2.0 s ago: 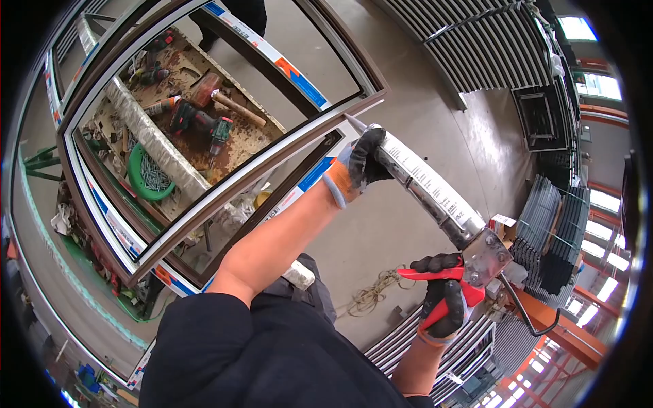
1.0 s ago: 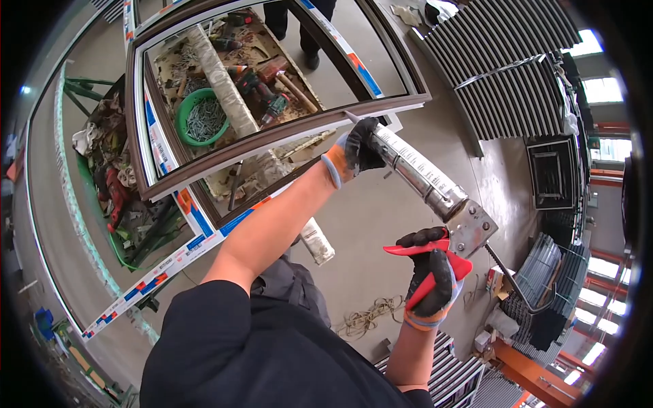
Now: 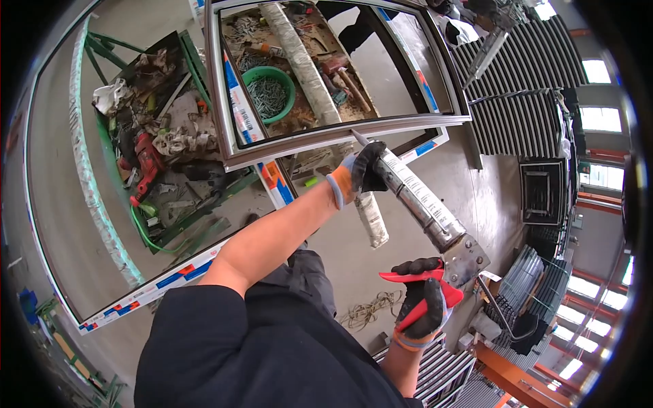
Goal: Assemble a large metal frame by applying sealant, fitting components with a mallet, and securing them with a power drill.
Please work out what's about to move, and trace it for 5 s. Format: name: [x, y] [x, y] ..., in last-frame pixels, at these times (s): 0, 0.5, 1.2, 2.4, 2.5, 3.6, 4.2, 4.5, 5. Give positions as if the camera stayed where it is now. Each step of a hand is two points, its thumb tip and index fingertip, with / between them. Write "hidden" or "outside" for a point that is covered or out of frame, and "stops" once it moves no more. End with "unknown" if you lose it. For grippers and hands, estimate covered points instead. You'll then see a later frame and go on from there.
caulking gun with red handle: [437, 222] [392, 245] [350, 261] [305, 261] [304, 263] [405, 321] [298, 248] [289, 227] [276, 194]
left hand: [378, 143]/[388, 155] [336, 148]/[350, 157] [288, 158]/[303, 166] [205, 198]/[224, 193] [203, 206]/[220, 199] [263, 248]/[259, 238] [228, 232]/[220, 220] [241, 235]/[232, 223] [241, 236]/[233, 226]
right hand: [433, 283]/[428, 264] [385, 312]/[385, 289] [345, 335]/[344, 310] [334, 334]/[335, 294] [337, 332]/[336, 292] [430, 339]/[421, 323] [302, 253]/[307, 247] [285, 219]/[288, 209] [291, 202]/[284, 200]

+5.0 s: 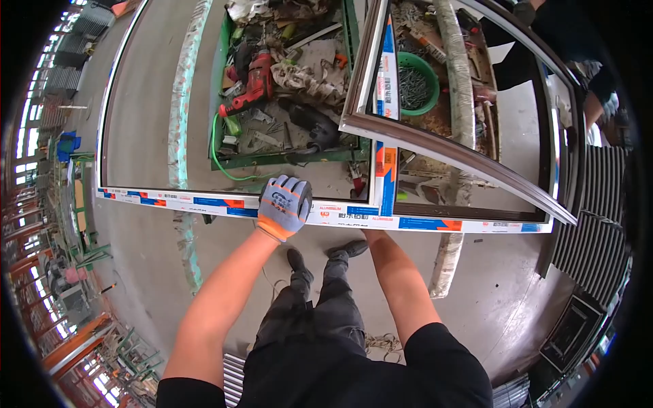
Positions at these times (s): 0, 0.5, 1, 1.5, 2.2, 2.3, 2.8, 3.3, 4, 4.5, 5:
small brown metal window sash with printed film: [469, 102] [469, 102] [497, 123] [508, 127] [572, 65] [600, 116] [545, 145] [491, 114] [511, 110] [515, 105] [507, 101]
left hand: [308, 199]/[307, 184] [308, 188]/[306, 173] [309, 201]/[308, 186] [377, 198]/[383, 193] [451, 264]/[459, 201] [502, 283]/[512, 223] [480, 244]/[500, 217] [461, 236]/[467, 205] [457, 239]/[462, 209] [454, 228]/[455, 201] [448, 219]/[444, 190]
right hand: [368, 201]/[362, 196] [406, 263]/[413, 255] [424, 185]/[443, 178] [430, 225]/[439, 222] [467, 282]/[479, 262] [479, 286]/[494, 258] [456, 300]/[456, 296] [499, 281]/[502, 276] [511, 223]/[513, 217] [506, 212]/[506, 209] [501, 199]/[501, 199]

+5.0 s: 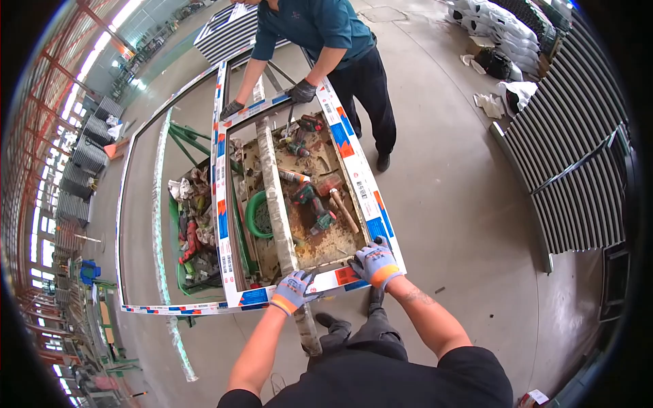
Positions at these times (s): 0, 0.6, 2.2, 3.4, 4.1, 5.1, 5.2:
small brown metal window sash with printed film: [301, 192] [297, 188] [304, 209] stops
orange mallet with wooden handle: [334, 193] [334, 193] [348, 194] [336, 284] [410, 261] [378, 270] [375, 269]
left hand: [316, 297]/[309, 276] [328, 294]/[319, 274] [288, 296]/[284, 294] [299, 267]/[299, 269] [275, 269]/[273, 268] [263, 269]/[261, 267] [260, 271]/[259, 270]
right hand: [352, 266]/[361, 264] [355, 265]/[364, 262] [347, 220]/[357, 218] [367, 308]/[371, 306] [410, 290]/[408, 287] [387, 299]/[401, 298] [384, 298]/[397, 294]

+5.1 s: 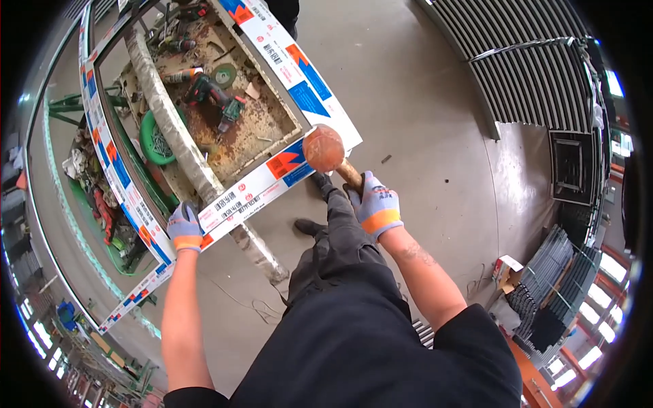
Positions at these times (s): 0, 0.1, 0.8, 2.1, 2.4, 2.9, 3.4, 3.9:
orange mallet with wooden handle: [331, 156] [326, 156] [288, 189] [197, 202] [227, 131] [360, 138] [254, 122] [156, 201]
left hand: [189, 206]/[186, 204] [186, 209]/[185, 208] [216, 203]/[211, 200] [237, 173]/[239, 177] [221, 173]/[225, 180] [243, 143]/[245, 142] [250, 147]/[248, 152] [250, 172]/[248, 178]
right hand: [350, 190]/[366, 184] [346, 189]/[361, 180] [315, 207]/[323, 194] [210, 185]/[205, 174] [253, 158]/[267, 163] [377, 178]/[383, 188] [281, 146]/[285, 141] [178, 186]/[182, 170]

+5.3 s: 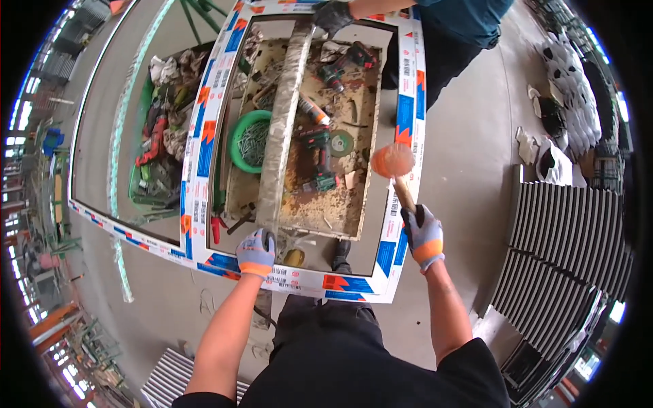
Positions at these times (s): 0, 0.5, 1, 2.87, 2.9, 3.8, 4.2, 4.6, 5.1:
orange mallet with wooden handle: [396, 171] [366, 161] [367, 168] stops
green and black cordless drill: [320, 158] [320, 158] [326, 160] [371, 203] [373, 201] [380, 208] [386, 222] [383, 244] [320, 354]
small metal screw: hidden hidden hidden hidden hidden hidden [278, 111] [266, 232] [275, 282]
left hand: [270, 239]/[261, 232] [281, 241]/[272, 233] [291, 243]/[282, 238] [257, 117]/[264, 120] [265, 115]/[266, 118] [286, 108]/[282, 101] [274, 117]/[270, 113] [275, 236]/[269, 228] [263, 282]/[268, 277]
right hand: [404, 212]/[409, 216] [354, 183]/[363, 188] [340, 165]/[333, 158] [392, 211]/[392, 191] [393, 214]/[394, 194] [394, 230]/[397, 209] [395, 224]/[395, 200] [391, 227]/[391, 202] [349, 306]/[347, 296]

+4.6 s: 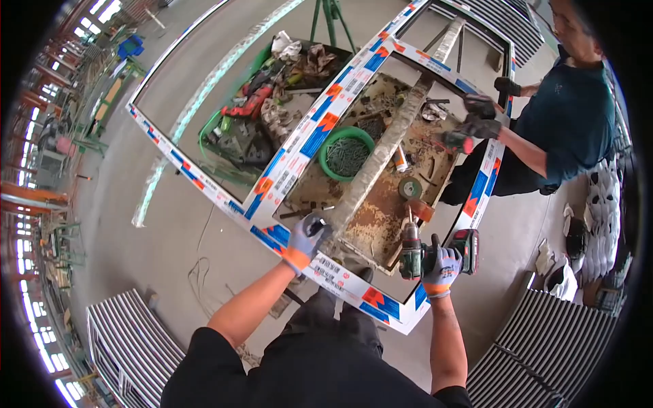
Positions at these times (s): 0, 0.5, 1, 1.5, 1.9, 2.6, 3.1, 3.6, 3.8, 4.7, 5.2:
green and black cordless drill: [436, 257] [386, 303] [395, 309] [386, 286] [346, 250] [319, 222] stops
small metal screw: [318, 223] [325, 262] [334, 265] [336, 238] [319, 184] [291, 170] [289, 171] hidden hidden hidden hidden
left hand: [325, 230]/[323, 222] [316, 258]/[319, 256] [331, 263]/[336, 264] [288, 220]/[292, 218] [306, 144]/[304, 114] [307, 141]/[320, 111] stops
right hand: [425, 261]/[434, 240] [382, 306]/[384, 297] [383, 321]/[384, 310] [385, 283]/[384, 277] [351, 244]/[347, 236] [319, 212]/[310, 209] [313, 213]/[308, 215] [311, 217]/[310, 219] [313, 216]/[311, 218] stops

